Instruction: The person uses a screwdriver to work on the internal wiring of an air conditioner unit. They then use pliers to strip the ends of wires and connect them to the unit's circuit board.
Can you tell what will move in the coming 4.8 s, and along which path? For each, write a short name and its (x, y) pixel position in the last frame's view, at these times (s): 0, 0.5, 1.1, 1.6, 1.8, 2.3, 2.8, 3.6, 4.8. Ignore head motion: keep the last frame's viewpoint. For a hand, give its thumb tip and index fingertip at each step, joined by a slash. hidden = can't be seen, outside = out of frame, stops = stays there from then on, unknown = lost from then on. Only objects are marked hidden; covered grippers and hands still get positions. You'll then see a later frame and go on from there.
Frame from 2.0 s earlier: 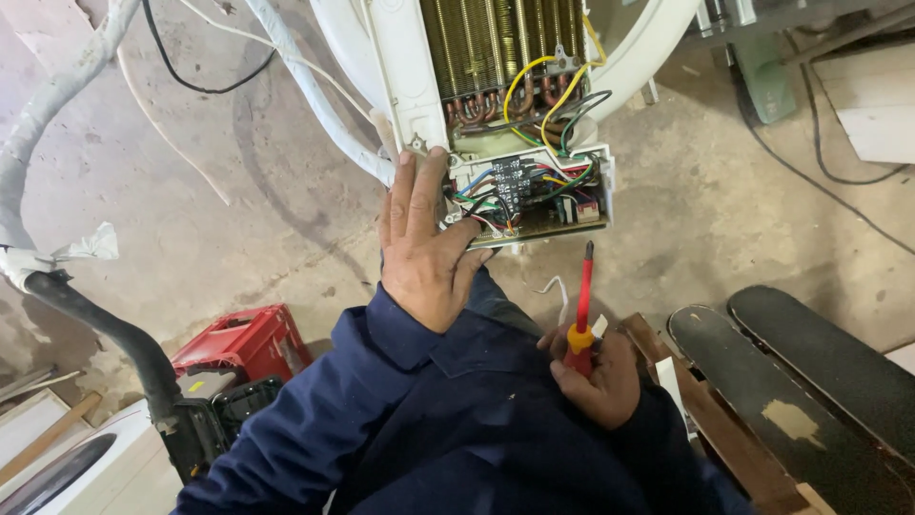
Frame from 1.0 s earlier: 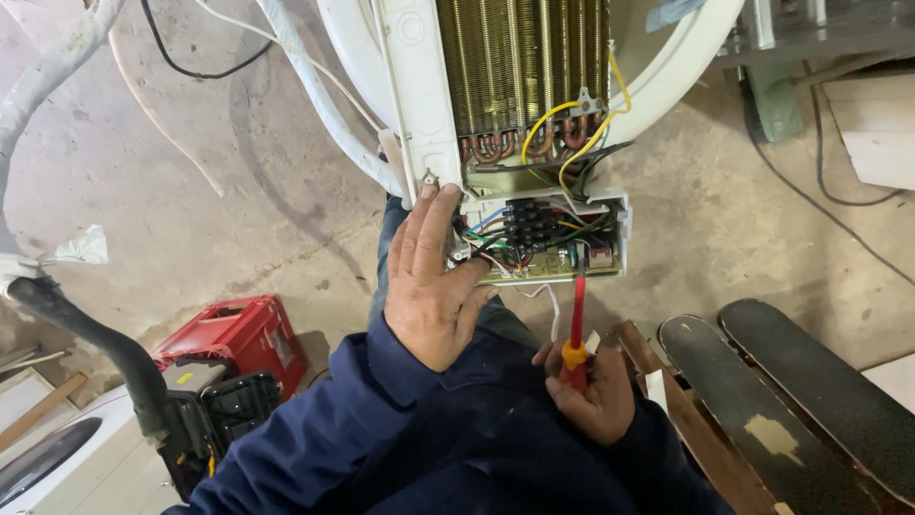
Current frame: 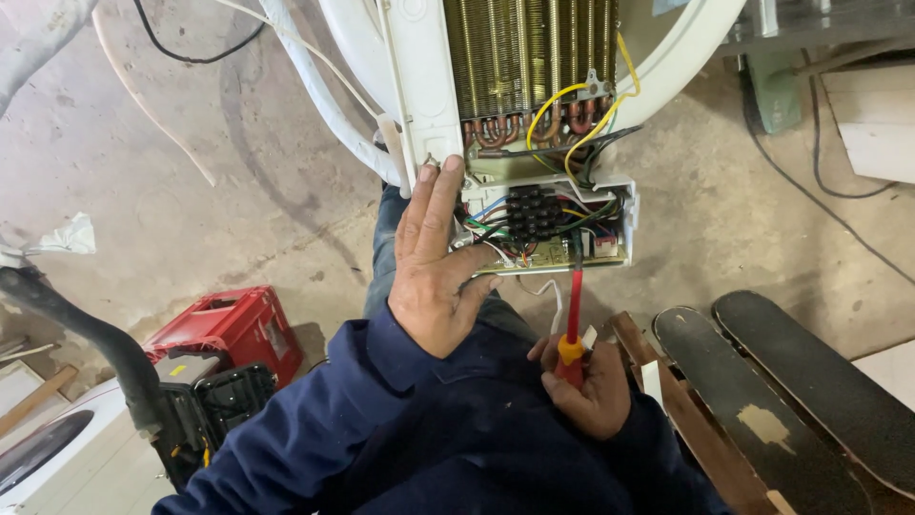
red and yellow screwdriver: (572, 336) (567, 339) (565, 338) (572, 363) (568, 377) (519, 386) (460, 397) (477, 385) (490, 387)
white ribbon cable with connectors: (558, 306) (554, 310) (552, 310) (579, 330) (590, 348) (533, 361) (439, 371) (465, 372) (493, 387)
left hand: (496, 286)/(493, 259) (493, 286)/(500, 258) (492, 281)/(499, 263) (485, 285)/(499, 261) (488, 287)/(503, 257) (470, 295)/(501, 258) (445, 310)/(486, 277) (451, 306)/(489, 285) (456, 300)/(488, 279)
right hand: (549, 378)/(548, 365) (542, 382)/(542, 369) (541, 380)/(543, 368) (575, 411)/(582, 371) (578, 438)/(592, 384) (509, 450)/(522, 403) (427, 459)/(452, 415) (470, 471)/(492, 426) (494, 470)/(510, 426)

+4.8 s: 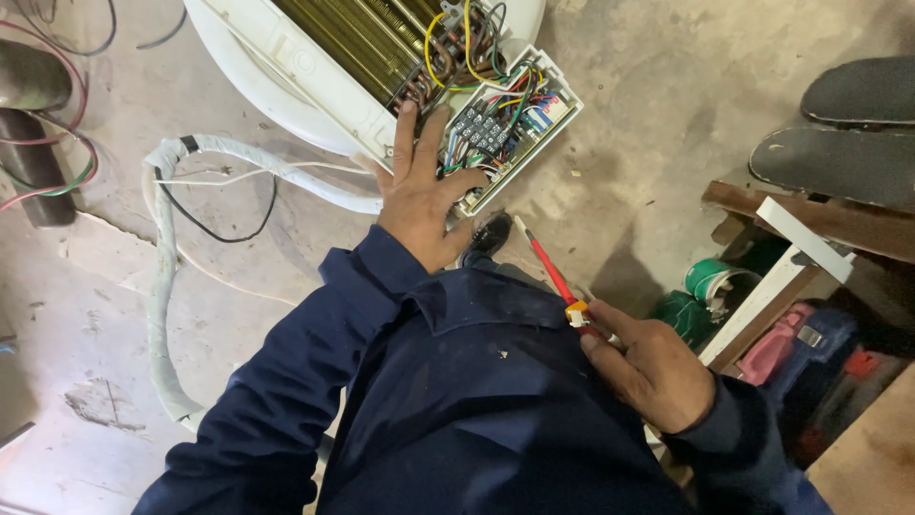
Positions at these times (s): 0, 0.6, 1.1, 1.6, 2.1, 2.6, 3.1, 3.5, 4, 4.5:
red and yellow screwdriver: (572, 303) (521, 301) (306, 183) outside outside outside stops
white ribbon cable with connectors: (550, 279) (562, 281) (530, 252) (564, 300) (534, 268) (513, 211) (485, 142) (503, 118) (525, 91) (519, 84)
left hand: (472, 224)/(483, 189) (493, 310)/(508, 298) (295, 190)/(332, 198) outside (276, 4)/outside outside (472, 146)/(481, 151) (494, 116)/(501, 119) (482, 143)/(523, 78) (470, 127)/(519, 86)
right hand: (591, 343)/(590, 306) (543, 340)/(528, 306) (531, 307)/(536, 267) (544, 308)/(532, 295) (554, 340)/(520, 320) (505, 257)/(500, 246) (491, 169)/(527, 127) (498, 129)/(508, 120) (523, 76)/(538, 68) (516, 76)/(533, 62)

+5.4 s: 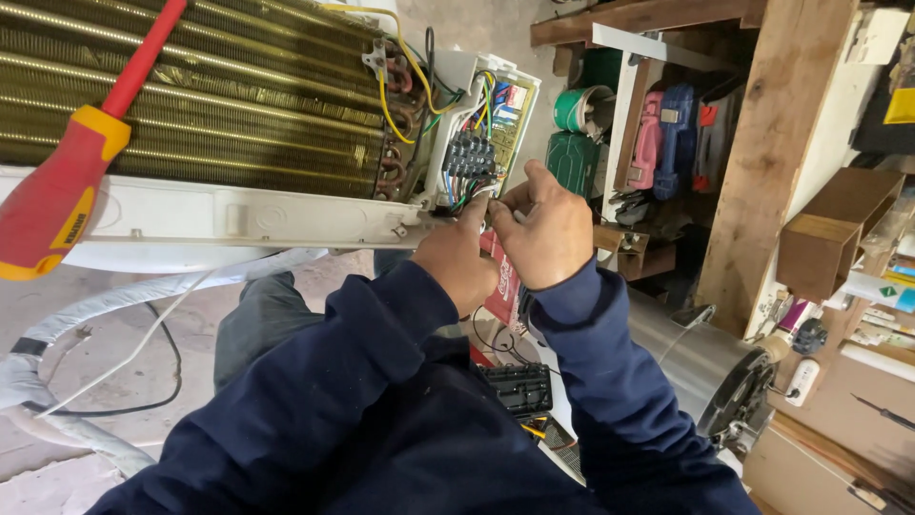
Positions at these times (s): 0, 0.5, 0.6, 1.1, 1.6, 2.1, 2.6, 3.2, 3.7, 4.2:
white ribbon cable with connectors: (493, 209) (495, 211) (496, 213) (513, 280) (516, 277) (516, 270) (526, 242) (539, 250) (548, 266) (555, 271)
left hand: (484, 263)/(474, 193) (486, 265)/(479, 195) (484, 266)/(479, 191) (488, 264)/(480, 187) (501, 253)/(484, 194) (502, 261)/(477, 203) (494, 229)/(507, 249) (504, 238)/(515, 265) (523, 261)/(527, 273) (536, 278)/(538, 283)
right hand: (498, 205)/(518, 184) (498, 209)/(517, 187) (500, 209)/(519, 196) (540, 217)/(546, 195) (538, 222)/(536, 203) (534, 218)/(536, 199) (515, 256)/(528, 218) (533, 261)/(581, 223) (550, 270)/(560, 252) (567, 281)/(570, 264)

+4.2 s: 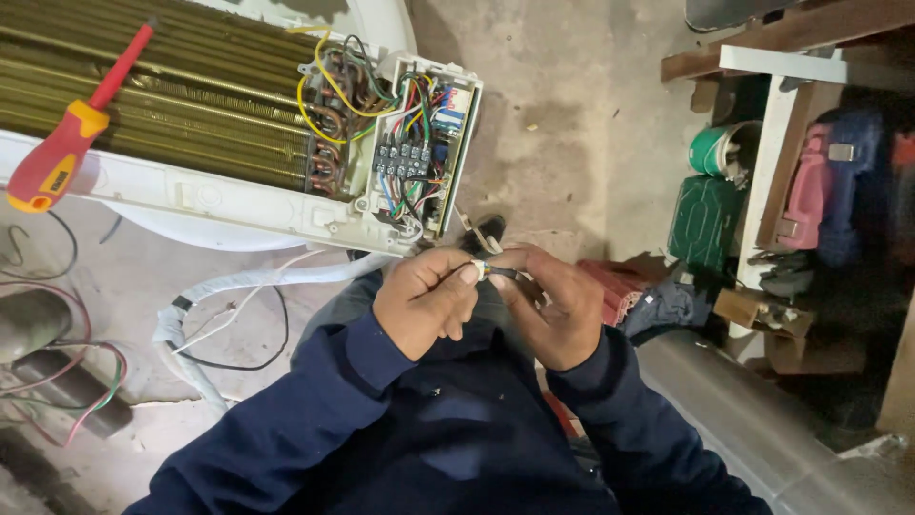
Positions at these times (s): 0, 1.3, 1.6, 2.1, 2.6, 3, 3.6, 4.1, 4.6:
white ribbon cable with connectors: (490, 267) (438, 217) (423, 203) (423, 217) (418, 255) (420, 260) (405, 295) (416, 342) (417, 351)
left hand: (470, 270)/(482, 280) (424, 248)/(414, 229) (409, 240)/(399, 211) (406, 266)/(412, 241) (394, 286)/(399, 268) (398, 288)/(411, 274) (352, 307)/(342, 286) (385, 381)/(358, 361) (381, 391)/(363, 373)
right hand: (498, 279)/(498, 260) (460, 211)/(469, 196) (453, 197)/(458, 183) (438, 194)/(443, 179) (438, 201)/(444, 182) (434, 203)/(437, 192) (471, 268)/(465, 242) (465, 319)/(449, 299) (467, 329)/(453, 316)

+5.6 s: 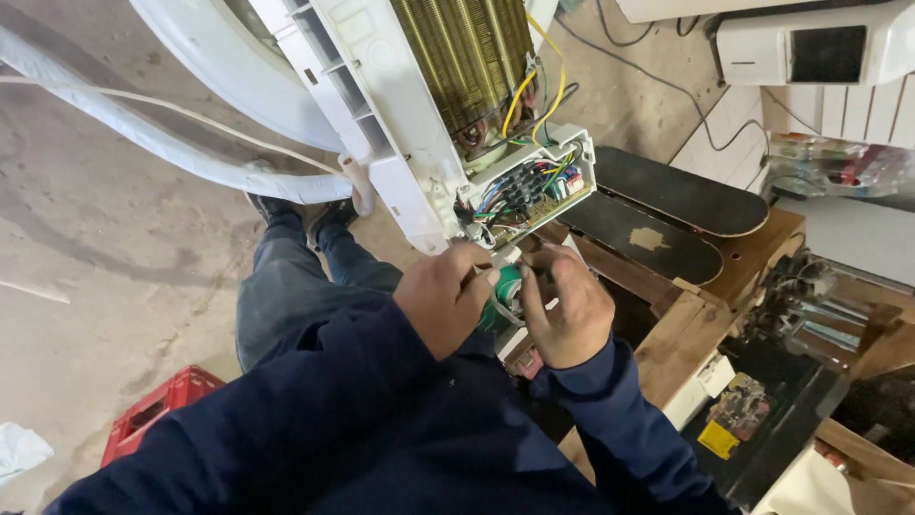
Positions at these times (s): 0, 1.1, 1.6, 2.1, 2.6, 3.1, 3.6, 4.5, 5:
white ribbon cable with connectors: (503, 293) (506, 267) (506, 259) (506, 261) (506, 259) (503, 270) (504, 279) (429, 256) (392, 268)
left hand: (494, 276)/(489, 263) (495, 275)/(491, 267) (494, 291)/(502, 242) (503, 276)/(515, 242) (504, 290)/(507, 239) (483, 302)/(493, 258) (478, 319)/(501, 263) (496, 288)/(480, 254) (493, 257)/(487, 224)
right hand: (522, 268)/(535, 257) (513, 240)/(525, 224) (510, 238)/(524, 219) (512, 241)/(524, 216) (515, 242)/(526, 216) (516, 238)/(523, 215) (513, 235)/(524, 215) (470, 215)/(460, 206) (448, 208)/(447, 197)

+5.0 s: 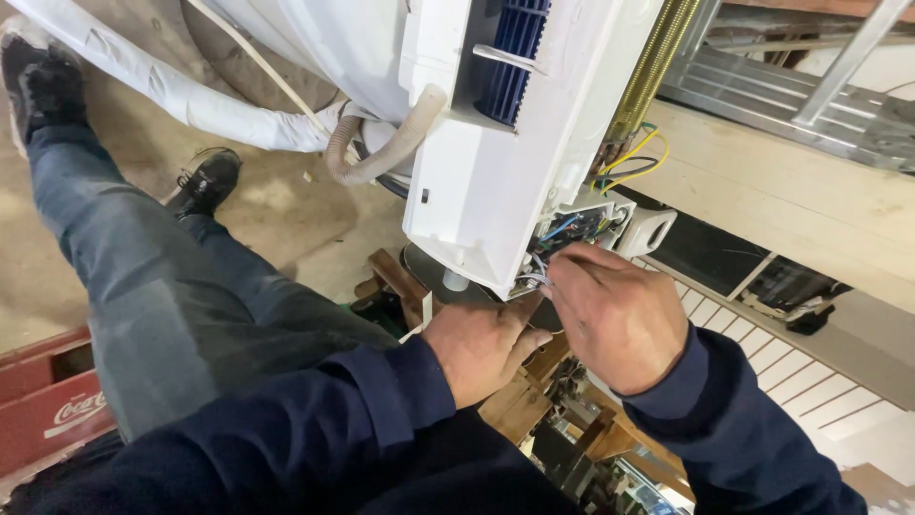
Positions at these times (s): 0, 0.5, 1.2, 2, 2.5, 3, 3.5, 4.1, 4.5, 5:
white ribbon cable with connectors: (426, 312) (408, 293) (413, 289) (457, 323) (456, 330) (480, 348) (487, 358) (463, 374) (510, 379) (665, 433)
left hand: (544, 339)/(530, 299) (562, 346)/(562, 327) (565, 338)/(568, 307) (584, 387)/(615, 350) (524, 424)/(513, 413) (546, 442)/(531, 431) (548, 448)/(539, 438) (551, 426)/(560, 398) (599, 447)/(589, 432) (666, 453)/(671, 417)
right hand: (552, 287)/(561, 279) (542, 283)/(552, 275) (550, 295)/(556, 286) (585, 361)/(601, 346) (553, 326)/(606, 325) (550, 312)/(656, 301) (552, 302)/(585, 286) (615, 325)/(711, 346) (592, 409)/(634, 367) (617, 396)/(617, 373)

